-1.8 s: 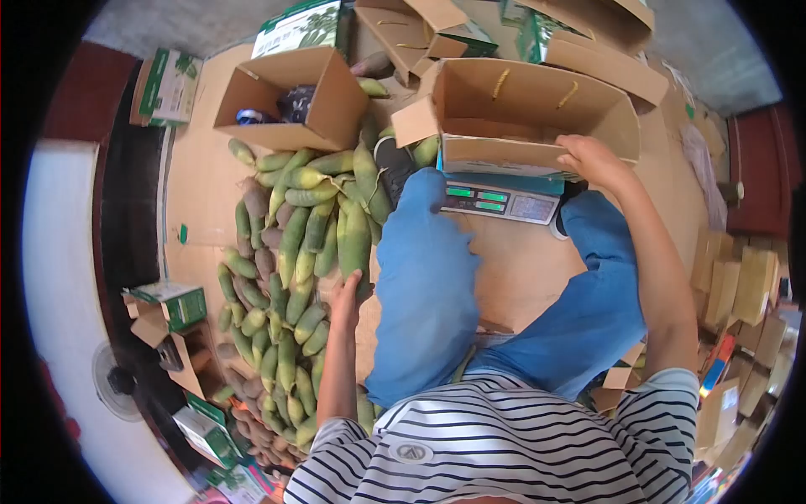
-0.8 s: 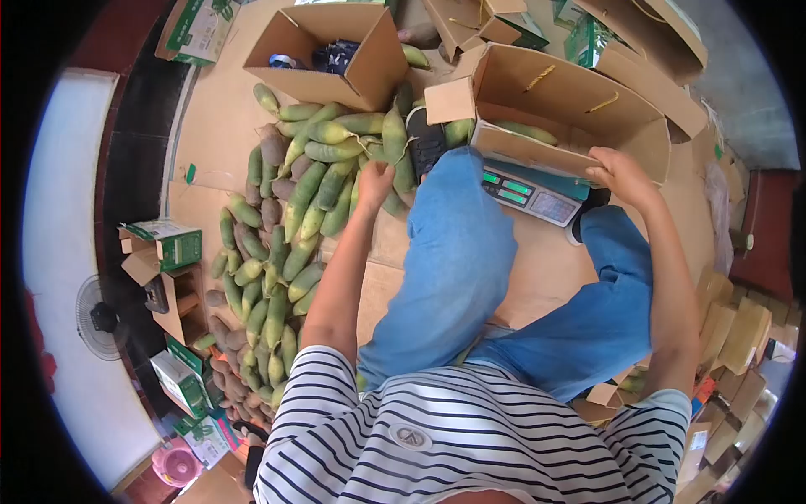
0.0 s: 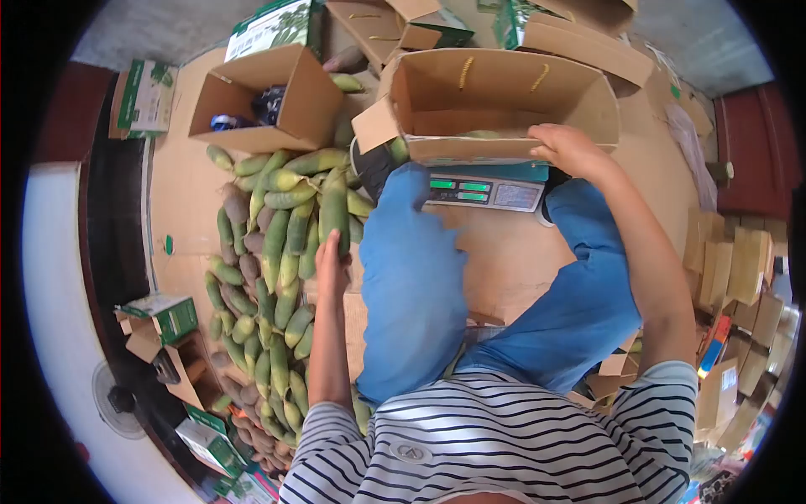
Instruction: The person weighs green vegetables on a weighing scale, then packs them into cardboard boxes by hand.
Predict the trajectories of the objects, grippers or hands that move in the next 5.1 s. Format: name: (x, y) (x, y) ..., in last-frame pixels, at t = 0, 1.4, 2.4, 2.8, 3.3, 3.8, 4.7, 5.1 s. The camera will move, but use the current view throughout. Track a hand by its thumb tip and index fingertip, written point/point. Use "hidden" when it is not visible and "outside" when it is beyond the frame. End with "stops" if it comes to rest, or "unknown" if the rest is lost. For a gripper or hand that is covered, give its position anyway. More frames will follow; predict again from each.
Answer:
green radish: (334, 212) (492, 117) (492, 117) (492, 117) hidden hidden hidden hidden
green radish: (290, 197) (280, 201) (446, 37) (472, 121) (472, 121) (472, 121) (472, 121) hidden
green radish: (320, 246) (320, 246) (320, 246) (320, 246) (326, 246) (336, 240) (478, 105) (513, 109)
left hand: (335, 230)/(341, 235) (301, 181)/(303, 178) (365, 107)/(394, 111) (350, 222)/(350, 216) (343, 277)/(328, 276) (359, 263)/(342, 269) (375, 163)/(362, 145) (302, 270)/(286, 269)

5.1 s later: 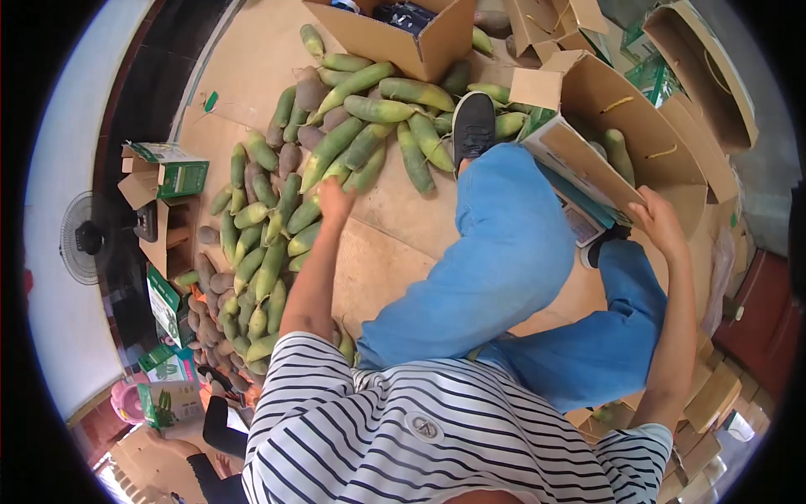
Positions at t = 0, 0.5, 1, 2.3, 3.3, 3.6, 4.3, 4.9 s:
green radish: (330, 151) (330, 151) (339, 155) (593, 150) (593, 150) (593, 150) hidden hidden
green radish: (414, 157) (414, 157) (414, 157) hidden (384, 155) (396, 165) (602, 130) hidden
green radish: (379, 110) (379, 110) (379, 110) (379, 110) (379, 110) (379, 110) (379, 110) (380, 127)
left hand: (351, 186)/(335, 178) (321, 191)/(304, 189) (340, 188)/(325, 196) (486, 129)/(465, 143) (394, 171)/(391, 187) (391, 195)/(393, 204) (484, 164)/(474, 153) (424, 160)/(423, 156)

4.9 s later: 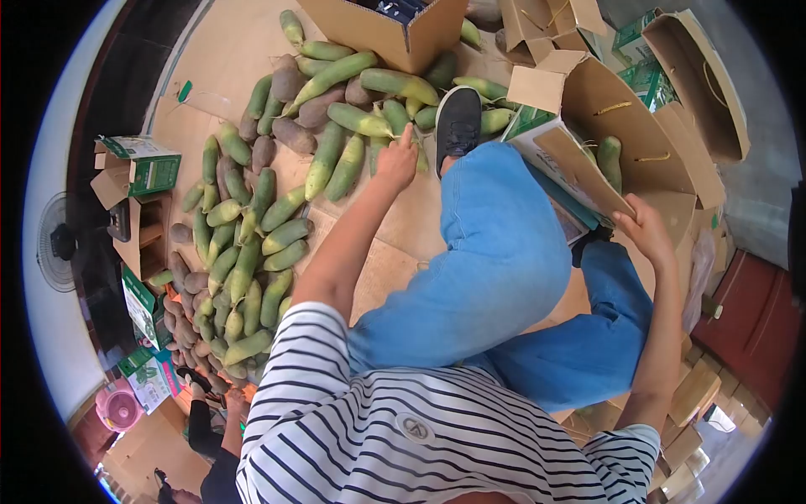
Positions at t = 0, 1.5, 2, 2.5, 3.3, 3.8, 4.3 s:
green radish: (360, 121) (580, 153) (580, 153) (580, 153) (580, 153) hidden hidden
long green radish: (388, 160) (388, 160) (388, 160) (388, 146) (604, 135) (598, 148) (598, 148)
left hand: (406, 157)/(405, 153) (465, 148)/(456, 140) (381, 212)/(371, 213) (405, 161)/(403, 172) (581, 135)/(580, 95) (341, 195)/(324, 179) (330, 190)/(315, 185)

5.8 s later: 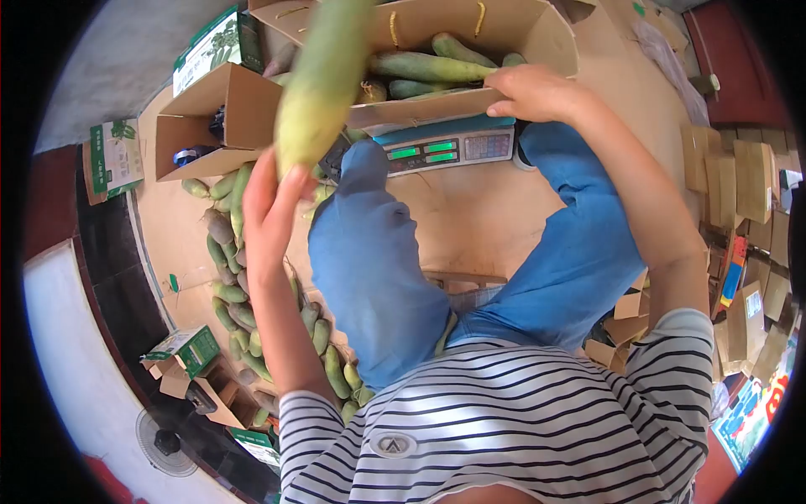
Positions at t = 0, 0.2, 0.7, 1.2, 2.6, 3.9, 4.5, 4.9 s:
thick green radish: (321, 82) (457, 57) (476, 45) (476, 45) (211, 117) hidden hidden hidden
left hand: (301, 164)/(301, 144) (350, 123)/(326, 88) (478, 80)/outside (412, 94)/(394, 80) (480, 179)/(478, 153) (444, 120)/(423, 97) (445, 121)/(435, 95) (426, 120)/(412, 97)
right hand: (498, 111)/(499, 92) (499, 111)/(503, 91) (488, 97)/(497, 84) (492, 88)/(505, 82) outside (585, 129)/(568, 119) (599, 131)/(581, 125) (594, 136)/(575, 131)

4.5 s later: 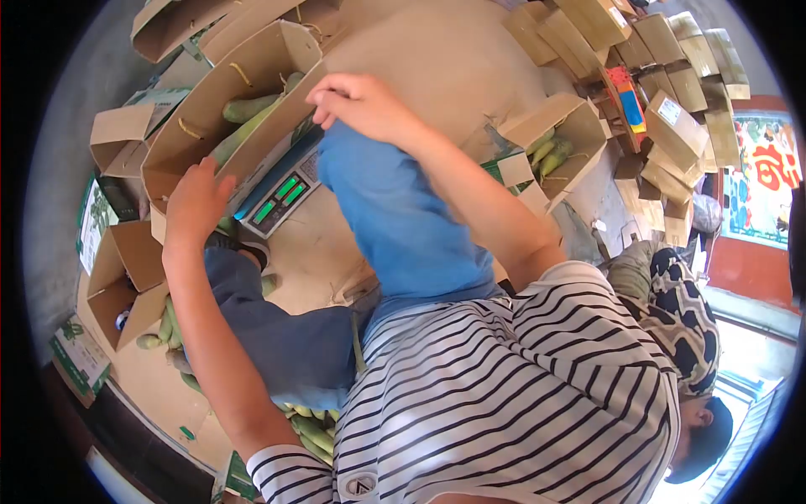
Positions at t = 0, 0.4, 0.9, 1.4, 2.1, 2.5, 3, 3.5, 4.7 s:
cardboard box with yellow handles: (233, 120) (233, 120) (233, 124) (236, 122) (480, 69) (524, 103) (507, 115) (507, 115) hidden
green and white printed cardboard box: hidden hidden hidden hidden (716, 231) (716, 231) (571, 28) outside (192, 172)
left hand: (226, 180)/(212, 168) (216, 188)/(202, 180) (152, 187)/(140, 189) (160, 182)/(155, 191) (415, 82)/(404, 89) (396, 110)/(387, 113) (288, 166)/(280, 157) (299, 179)/(284, 168) (318, 171)/(313, 155)
right hand: (317, 97)/(311, 102) (313, 105)/(305, 112) (307, 102)/(313, 116) (282, 101)/(282, 112) (546, 66)/(545, 73) (512, 106)/(511, 101) (645, 47)/(662, 45) (523, 32)/(519, 26) (227, 157)/(214, 146)

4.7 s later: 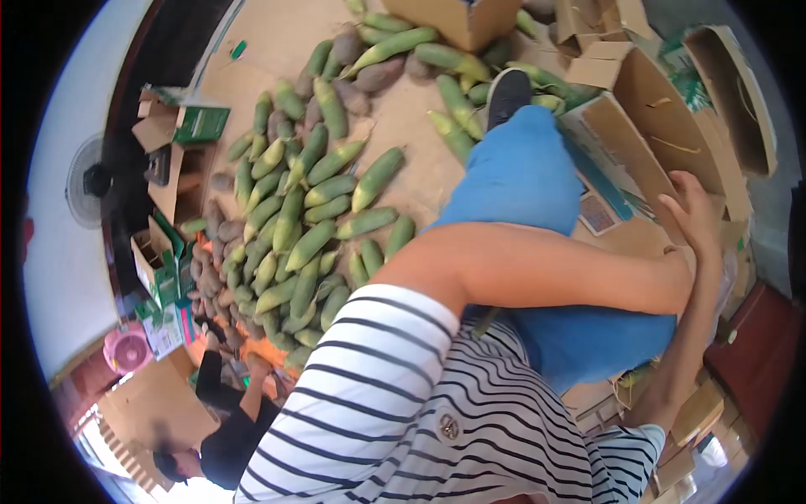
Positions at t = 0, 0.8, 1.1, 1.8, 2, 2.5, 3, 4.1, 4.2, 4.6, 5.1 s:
green and white printed cardboard box: (642, 132) (632, 134) (644, 131) (656, 146) stops
green and white printed cardboard box: hidden hidden hidden hidden hidden hidden hidden (741, 317) (741, 317) (741, 317) (710, 285)
thick green radish: (378, 178) (378, 178) (386, 175) (572, 43) (717, 106) (667, 171) hidden (681, 153) (681, 153) hidden hidden
green radish: (366, 223) (366, 223) (366, 223) (366, 223) (366, 223) (366, 223) (366, 223) (634, 73) (664, 119) (649, 154) (649, 154)
left hand: (657, 299)/(664, 289) (388, 159)/(378, 146) (382, 195)/(369, 179) (550, 87)/(534, 52) (689, 126)/(688, 81) (651, 151)/(659, 133) (404, 188)/(399, 171) (665, 95)/(653, 45) (654, 113)/(645, 76) (613, 270)/(635, 228) (610, 251)/(633, 225)
right hand: (667, 197)/(673, 178) (674, 195)/(679, 180) (671, 194)/(673, 185) (672, 201)/(676, 197) (672, 203)/(673, 198) (669, 208)/(670, 202) (668, 202)/(670, 190) (670, 204)/(672, 198) (670, 204)/(673, 196) (666, 205)/(666, 204) (711, 264)/(714, 273)

